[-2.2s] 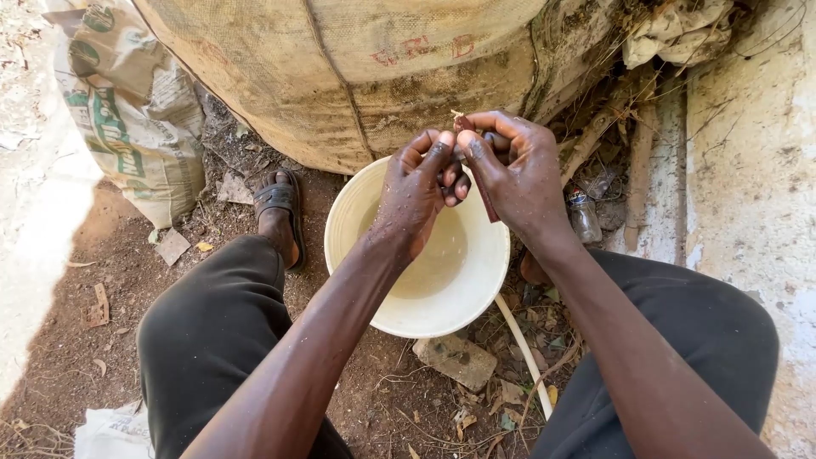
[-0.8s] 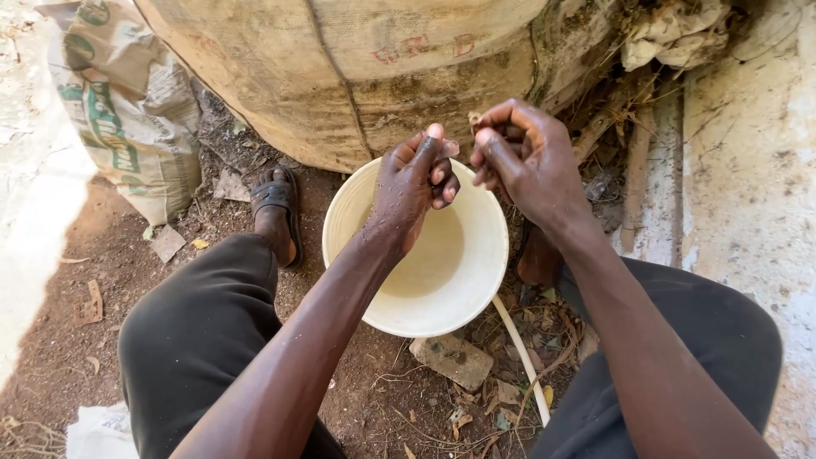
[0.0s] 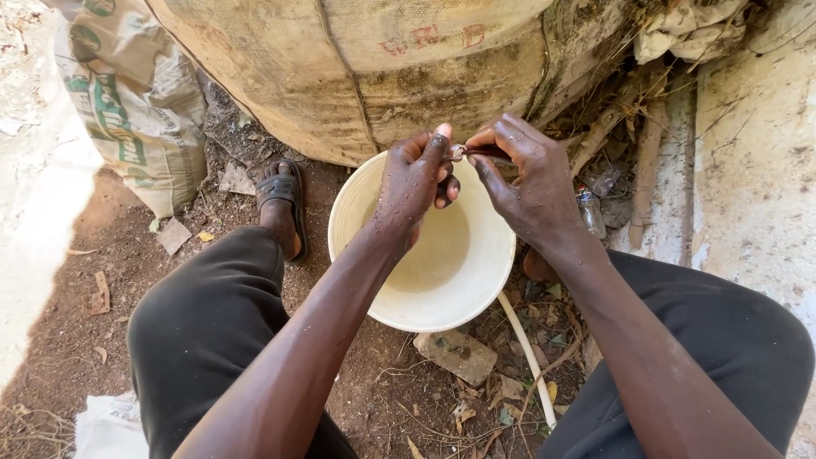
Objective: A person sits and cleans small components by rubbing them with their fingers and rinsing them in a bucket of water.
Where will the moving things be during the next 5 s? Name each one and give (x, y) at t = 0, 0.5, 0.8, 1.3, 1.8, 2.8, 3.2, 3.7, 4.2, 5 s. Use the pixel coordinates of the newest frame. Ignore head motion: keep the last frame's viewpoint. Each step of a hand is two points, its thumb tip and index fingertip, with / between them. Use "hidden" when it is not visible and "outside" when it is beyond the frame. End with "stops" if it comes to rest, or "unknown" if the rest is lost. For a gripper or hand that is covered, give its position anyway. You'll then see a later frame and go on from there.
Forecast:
dark red pen-like tool: (490, 152) (490, 177) (488, 146) (489, 132) (478, 146) (471, 150) (474, 149) (459, 158) (465, 163) (476, 171)
small translucent plastic component: (455, 152) (457, 157) (466, 152) (446, 135) (453, 136) (433, 133) (450, 143) stops
left hand: (447, 126)/(459, 157) (448, 143)/(460, 156) (460, 143)/(479, 140) (438, 119)/(450, 134) (449, 122)/(457, 141) (428, 110)/(438, 130) (448, 121)/(453, 146) (445, 127)/(451, 154) (457, 125)/(458, 139) (455, 119)/(458, 142)
right hand: (472, 150)/(467, 147) (486, 183)/(487, 186) (486, 152)/(482, 152) (485, 132)/(478, 134) (468, 139)/(464, 148) (472, 149)/(468, 164) (459, 149)/(460, 153) (457, 158)/(461, 159) (458, 162)/(465, 176) (451, 165)/(467, 156)

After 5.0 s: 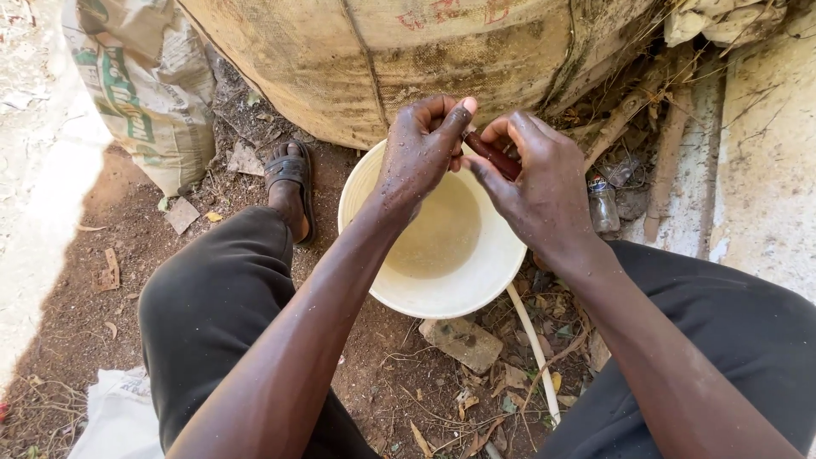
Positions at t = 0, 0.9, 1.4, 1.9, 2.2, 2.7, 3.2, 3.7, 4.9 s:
dark red pen-like tool: (493, 156) (488, 147) (483, 136) hidden hidden hidden (499, 142) (489, 132) (525, 130)
left hand: (473, 100)/(474, 125) (465, 92)/(472, 120) (464, 97)/(472, 121) (463, 97)/(476, 123) (463, 102)/(475, 124) (469, 101)/(472, 132) (444, 94)/(461, 122) (454, 98)/(469, 122) (449, 92)/(469, 113)
right hand: (467, 148)/(484, 139) (482, 163)/(485, 169) (484, 135)/(477, 138) (476, 136)/(468, 171) (472, 133)/(471, 163) (484, 135)/(476, 158) (510, 157)/(505, 180) (496, 128)/(485, 147) (489, 113)/(490, 127)

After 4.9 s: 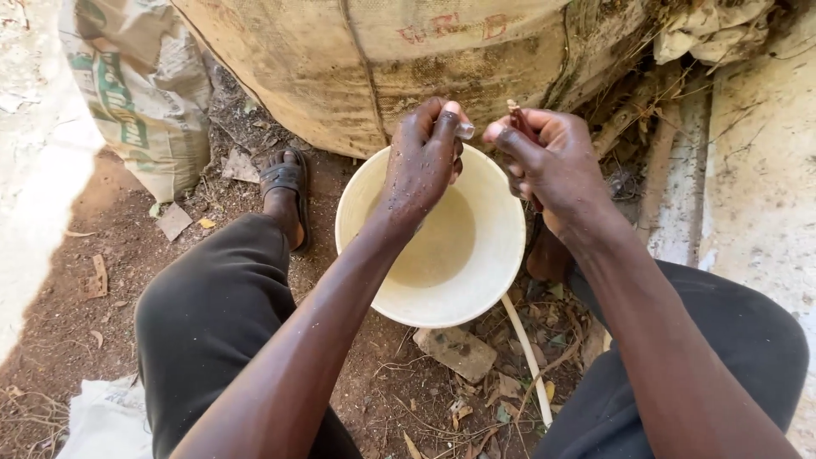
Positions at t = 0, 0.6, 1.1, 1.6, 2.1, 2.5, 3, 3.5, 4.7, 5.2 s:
dark red pen-like tool: (527, 144) (509, 143) (507, 145) (457, 223) (425, 252) (462, 193) (532, 190) (509, 157) (506, 161) (514, 147)
small translucent plastic component: (464, 130) (469, 133) (467, 135) hidden hidden hidden (474, 137) (480, 139) (491, 134) (505, 137)
left hand: (451, 106)/(471, 127) (458, 111)/(471, 130) (458, 103)/(471, 145) (414, 223)/(415, 236) (404, 243)/(411, 247) (428, 193)/(433, 201) (461, 113)/(483, 137) (473, 107)/(483, 142) (486, 118)/(499, 140) (498, 122)/(514, 141)
right hand: (492, 127)/(492, 141) (473, 136)/(468, 141) (471, 136)/(467, 145) (452, 203)/(444, 221) (410, 235)/(411, 246) (462, 201)/(459, 198) (516, 145)/(500, 143) (493, 147)/(486, 144) (501, 114)/(490, 110) (516, 93)/(502, 99)

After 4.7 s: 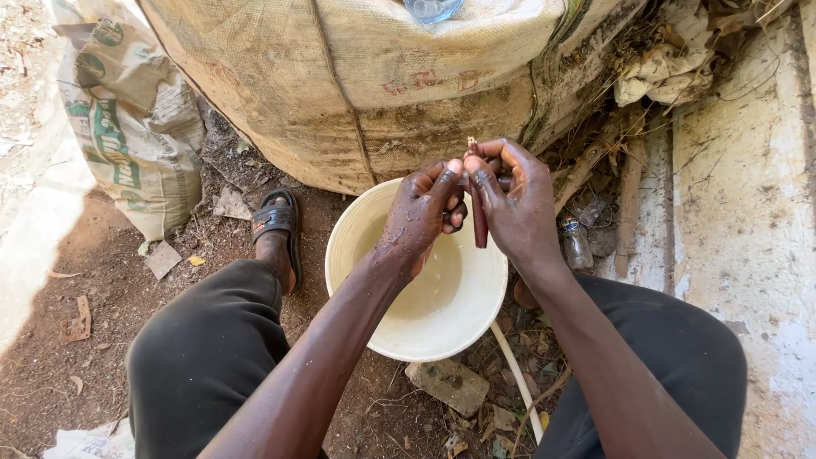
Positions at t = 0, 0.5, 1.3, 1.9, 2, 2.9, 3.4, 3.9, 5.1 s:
dark red pen-like tool: (477, 201) (484, 189) (483, 200) (500, 188) (500, 191) (489, 167) (491, 189) (493, 208) (443, 247)
small translucent plastic component: (463, 177) (475, 180) (469, 159) (472, 165) (468, 163) (459, 160) (456, 175) (461, 190) hidden
left hand: (458, 162)/(471, 182) (469, 166)/(484, 183) (469, 165)/(475, 166) (461, 159)/(473, 153) (456, 158)/(469, 153) (448, 152)/(460, 153) (448, 160)/(456, 170) (455, 175)/(463, 190) (403, 247)/(401, 262)
right hand: (470, 160)/(460, 156) (482, 141)/(471, 146) (475, 150)/(464, 156) (503, 146)/(494, 149) (491, 156)/(487, 157) (476, 165)/(472, 160) (463, 174)/(462, 177) (498, 206)/(496, 222) (435, 242)/(433, 251)

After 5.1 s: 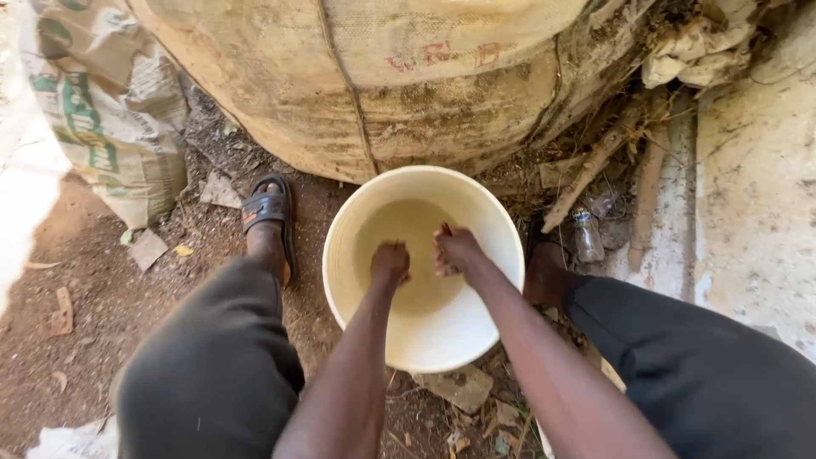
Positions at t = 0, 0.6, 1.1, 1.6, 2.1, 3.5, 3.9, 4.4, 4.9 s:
dark red pen-like tool: (447, 240) (421, 260) (461, 216) (518, 187) (536, 190) (535, 178) (528, 188) (528, 194) (519, 173)
small translucent plastic component: hidden hidden hidden (471, 180) (485, 176) (476, 171) (471, 188) (488, 165) (456, 158)
left hand: (404, 239)/(402, 255) (402, 250)/(410, 258) (456, 242)/(443, 238) (479, 196)/(480, 170) (481, 173)/(491, 153) (463, 158)/(467, 160) (457, 169)/(461, 179) (501, 171)/(487, 149) (448, 151)/(469, 129)
right hand: (438, 235)/(436, 244) (404, 231)/(396, 254) (443, 238)/(430, 233) (481, 182)/(482, 164) (494, 171)/(495, 158) (484, 173)/(483, 156) (479, 189)/(470, 168) (500, 163)/(492, 152) (524, 162)/(504, 149)

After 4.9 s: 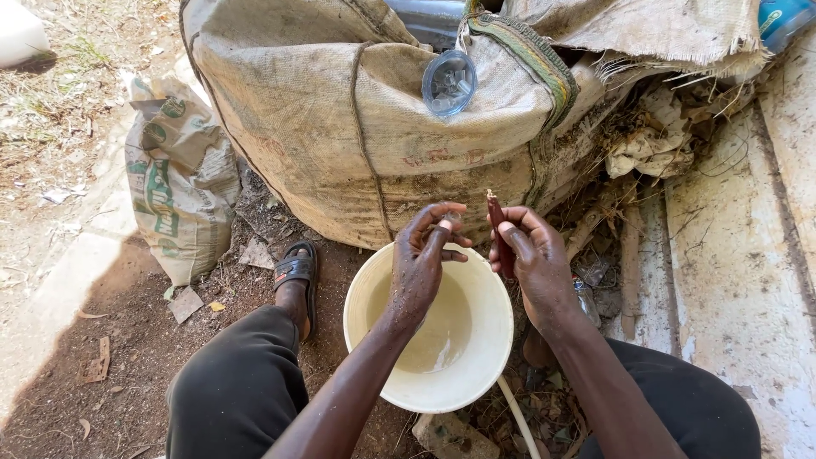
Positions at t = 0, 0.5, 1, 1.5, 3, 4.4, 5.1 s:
dark red pen-like tool: (501, 237) (491, 229) (495, 236) (489, 239) (524, 210) (541, 230) (545, 224)
small translucent plastic component: (454, 226) (478, 233) (462, 224) (449, 216) (471, 231) (482, 233) (482, 229)
left hand: (448, 220)/(463, 206) (473, 230)/(483, 224) (453, 221)/(463, 220) (442, 213)/(450, 213) (463, 222)/(477, 219) (476, 227)/(488, 226) (480, 227)/(492, 215)
right hand: (503, 229)/(489, 220) (497, 213)/(482, 205) (501, 217)/(483, 208) (495, 222)/(479, 211) (492, 228)/(494, 213) (496, 239)/(493, 230) (501, 235)/(498, 227)

